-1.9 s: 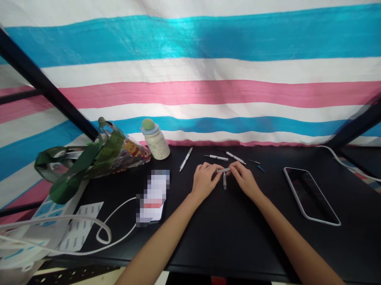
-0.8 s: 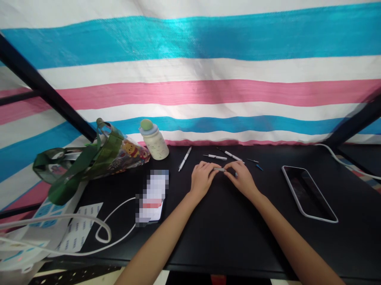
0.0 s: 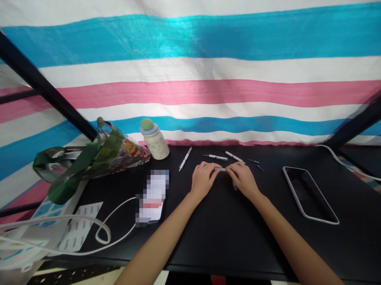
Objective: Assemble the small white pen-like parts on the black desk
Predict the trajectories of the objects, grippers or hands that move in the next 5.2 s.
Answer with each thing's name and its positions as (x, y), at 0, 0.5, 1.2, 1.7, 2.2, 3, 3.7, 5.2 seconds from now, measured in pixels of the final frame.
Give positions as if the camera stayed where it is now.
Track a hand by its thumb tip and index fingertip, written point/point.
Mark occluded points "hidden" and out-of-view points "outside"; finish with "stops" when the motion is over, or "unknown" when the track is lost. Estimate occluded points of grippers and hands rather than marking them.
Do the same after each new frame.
right hand: (227, 171)/(225, 173) (228, 172)/(228, 171) (227, 172)/(226, 172) (229, 170)/(226, 173) (227, 171)/(226, 173) (229, 169)/(226, 172) (230, 169)/(228, 174) (228, 171)/(233, 182)

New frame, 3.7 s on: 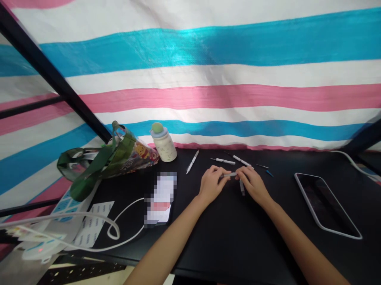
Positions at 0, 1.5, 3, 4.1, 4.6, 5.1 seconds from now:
left hand: (230, 177)/(231, 175) (231, 180)/(232, 179) (234, 184)/(231, 181) (229, 176)/(229, 175) stops
right hand: (239, 173)/(236, 178) (236, 175)/(241, 186) (237, 174)/(237, 173) (239, 173)/(235, 176) stops

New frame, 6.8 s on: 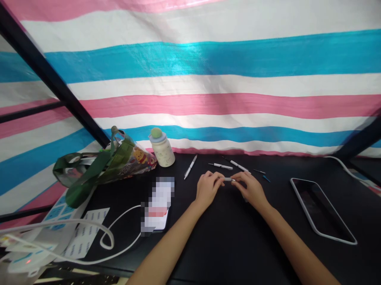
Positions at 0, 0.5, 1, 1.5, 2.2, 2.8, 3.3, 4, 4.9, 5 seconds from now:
white pen barrel with grey grip: (227, 179) (228, 180) (230, 182) (230, 182) (229, 181) (229, 180) (229, 178) (222, 187) (227, 180) (227, 181)
left hand: (224, 179)/(226, 180) (226, 180)/(228, 182) (227, 184)/(230, 181) (228, 183)/(230, 181) (227, 183)/(228, 180) (226, 183)/(228, 181) (225, 181)/(226, 180) (225, 189)/(227, 189) (226, 182)/(225, 182) (227, 182)/(225, 183)
right hand: (233, 182)/(231, 180) (234, 181)/(233, 182) (237, 179)/(236, 187) (237, 178)/(236, 187) (236, 179)/(236, 188) (235, 180)/(237, 189) (237, 179)/(234, 181) (239, 184)/(236, 183) (234, 180)/(234, 185) (233, 180)/(235, 187)

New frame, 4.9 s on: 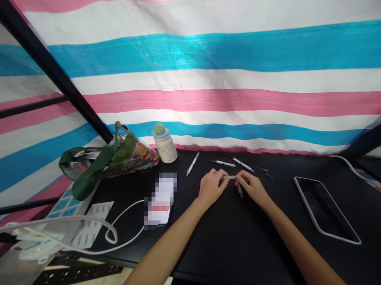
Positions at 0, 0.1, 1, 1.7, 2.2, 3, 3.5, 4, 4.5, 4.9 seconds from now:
left hand: (229, 179)/(228, 179) (229, 178)/(227, 180) (227, 177)/(225, 186) (227, 177)/(223, 190) (228, 178)/(224, 188) (228, 177)/(227, 183) (229, 178)/(227, 179) (229, 178)/(228, 178) (227, 176)/(224, 184) (228, 177)/(228, 177)

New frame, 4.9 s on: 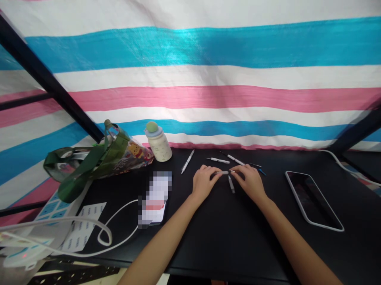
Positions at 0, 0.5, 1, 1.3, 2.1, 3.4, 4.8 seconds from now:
right hand: (232, 173)/(230, 172) (229, 176)/(229, 177) (230, 175)/(229, 175) (231, 174)/(229, 175) (230, 176)/(230, 173) (232, 172)/(234, 180) (231, 181)/(229, 178)

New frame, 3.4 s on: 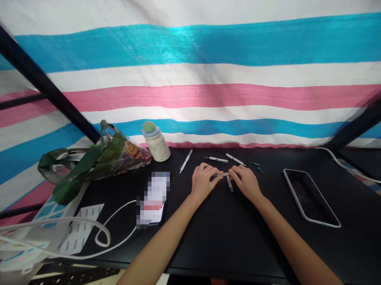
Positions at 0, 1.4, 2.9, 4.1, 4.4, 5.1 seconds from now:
left hand: (222, 178)/(222, 174) (220, 180)/(224, 178) (220, 173)/(219, 176) (218, 171)/(217, 176) (216, 169)/(213, 181) (215, 168)/(213, 182)
right hand: (230, 171)/(232, 179) (229, 180)/(227, 176) (229, 173)/(228, 175) (228, 173)/(226, 173) stops

